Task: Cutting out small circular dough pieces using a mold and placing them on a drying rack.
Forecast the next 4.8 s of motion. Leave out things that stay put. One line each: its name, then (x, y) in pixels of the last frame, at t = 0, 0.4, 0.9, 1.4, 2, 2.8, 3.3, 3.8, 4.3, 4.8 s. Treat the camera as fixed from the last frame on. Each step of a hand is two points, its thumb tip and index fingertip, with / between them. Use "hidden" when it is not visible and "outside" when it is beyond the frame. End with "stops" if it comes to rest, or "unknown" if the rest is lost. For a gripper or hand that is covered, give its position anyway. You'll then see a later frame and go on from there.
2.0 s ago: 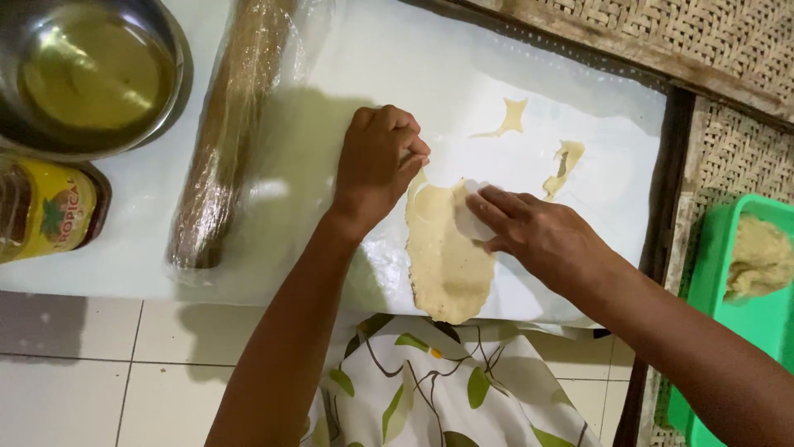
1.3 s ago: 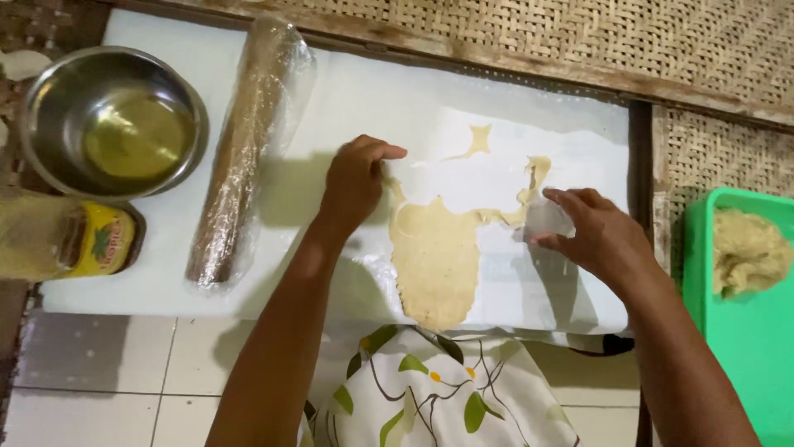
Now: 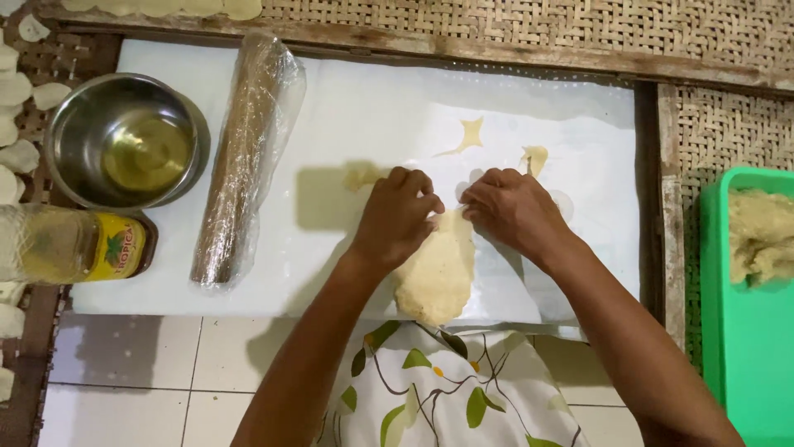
round dough piece: (408, 220) (408, 220) (408, 220) (408, 220) (408, 220) (408, 220) (408, 220) (401, 214) (397, 175) (391, 128)
ragged dough scrap strip: (464, 211) (486, 204) (499, 207) stops
small dough lump: hidden hidden hidden hidden (492, 164) (498, 147) stops
left hand: (434, 228)/(437, 214) (429, 211)/(425, 210) (425, 203)/(419, 203) (407, 195)/(419, 185) (432, 229)/(434, 217) (392, 305)/(396, 295) (386, 192)/(396, 173) (373, 231)/(389, 206) (365, 168)/(377, 164) (377, 120)/(368, 86)
right hand: (469, 214)/(465, 197) (493, 202)/(489, 193) (499, 206)/(493, 192) (476, 166)/(476, 158) (507, 167)/(502, 145) (469, 202)/(468, 192) (432, 206)/(421, 191) (412, 210)/(419, 192) (395, 205)/(375, 195) (410, 107)/(389, 100)

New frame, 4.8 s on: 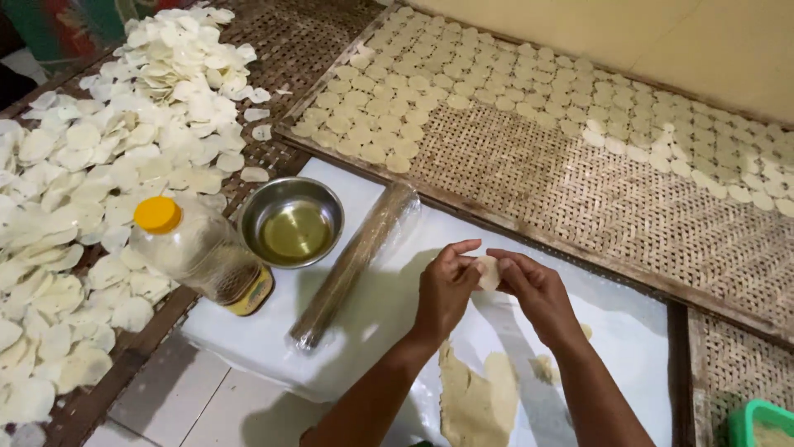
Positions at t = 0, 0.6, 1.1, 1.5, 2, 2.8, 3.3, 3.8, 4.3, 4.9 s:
round dough piece: (488, 273) (457, 173) (448, 129) (449, 119) (449, 119) hidden hidden hidden hidden (450, 103)
round dough piece: (499, 368) (499, 368) (499, 368) (499, 368) (499, 368) (499, 368) (499, 368) (512, 350) (550, 329) (506, 285)
left hand: (480, 266)/(478, 244) (460, 252)/(452, 230) (467, 267)/(469, 243) (467, 267)/(476, 245) (470, 270)/(479, 247) (470, 275)/(469, 265) (488, 311)/(490, 303) (491, 328)/(495, 320) (487, 325)/(491, 308) (496, 283)/(485, 255)
right hand: (505, 264)/(489, 256) (467, 169)/(465, 172) (459, 124)/(456, 125) (457, 116)/(456, 115) (457, 115)/(461, 115) (538, 206)/(542, 210) (539, 338)/(529, 322) (519, 351)/(513, 321) (547, 327)/(538, 314) (538, 296)/(529, 272)

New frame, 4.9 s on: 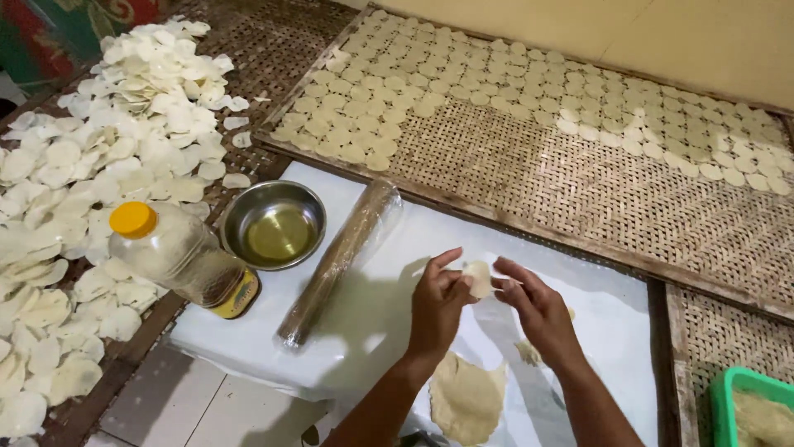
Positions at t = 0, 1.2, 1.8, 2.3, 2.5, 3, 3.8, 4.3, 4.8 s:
round dough piece: (479, 279) (439, 158) (438, 147) (428, 136) (428, 133) (427, 132) (426, 131) hidden hidden
left hand: (467, 278)/(458, 253) (445, 269)/(449, 247) (448, 263)/(451, 245) (452, 268)/(454, 249) (452, 267)/(455, 249) (456, 272)/(459, 253) (457, 273)/(461, 255) (434, 266)/(441, 251) (414, 312)/(426, 295)
right hand: (505, 287)/(497, 266) (434, 151)/(428, 149) (437, 141)/(427, 140) (427, 127)/(421, 122) (427, 124)/(418, 122) (421, 118)/(418, 117) (420, 118)/(419, 117) (428, 100)/(420, 101) (584, 343)/(574, 313)

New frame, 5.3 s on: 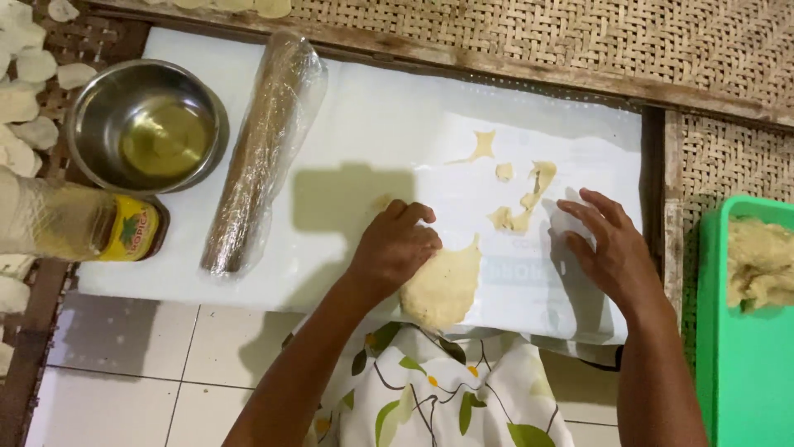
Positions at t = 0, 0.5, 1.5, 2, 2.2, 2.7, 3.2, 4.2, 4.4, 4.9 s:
small translucent plastic mold: (567, 223) (567, 223) (584, 231) (487, 254) (441, 255) (436, 249) (434, 248) (588, 241) stops
round dough piece: hidden hidden hidden hidden hidden hidden hidden (456, 261) (456, 261) (453, 245)
left hand: (431, 252)/(434, 247) (431, 255)/(433, 249) (429, 247)/(431, 235) (408, 243)/(404, 231) (396, 242)/(396, 235) (395, 234)/(397, 229) (393, 231)/(397, 227) (394, 239)/(394, 234) (392, 239)/(396, 237) (387, 221)/(416, 190)
right hand: (566, 240)/(562, 208) (579, 222)/(582, 190) (577, 243)/(577, 207) (481, 279)/(474, 225) (440, 283)/(420, 241) (439, 271)/(409, 238) (425, 265)/(402, 228) (569, 254)/(583, 217) (568, 220)/(571, 192) (429, 253)/(422, 235)

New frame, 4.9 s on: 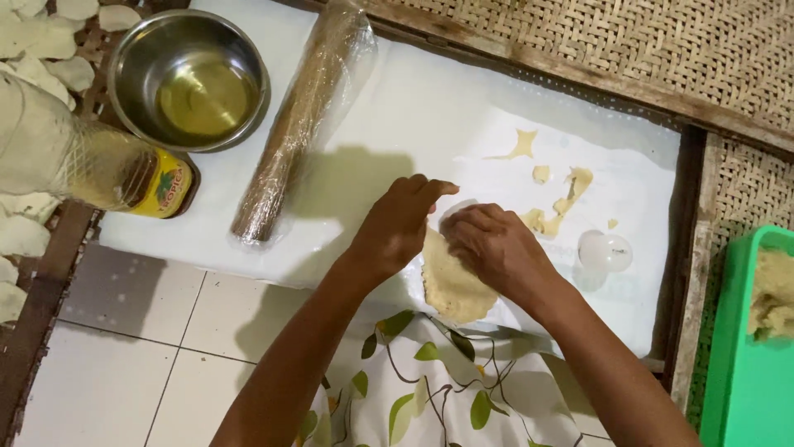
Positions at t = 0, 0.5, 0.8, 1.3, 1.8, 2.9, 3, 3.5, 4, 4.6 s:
round dough piece: (480, 247) (478, 231) (476, 222) (471, 202) (481, 199) outside outside outside outside hidden
left hand: (419, 216)/(451, 189) (443, 206)/(462, 173) (444, 198)/(464, 187) (456, 183)/(456, 171) (478, 189)/(476, 144) (428, 164)/(434, 150) (426, 165)/(434, 151) (436, 173)/(443, 161) (440, 177)/(446, 162) (396, 176)/(405, 159)
right hand: (456, 252)/(451, 234) (466, 257)/(456, 248) (500, 217)/(487, 211) (502, 226)/(486, 207) (518, 182)/(487, 173) outside outside outside outside outside

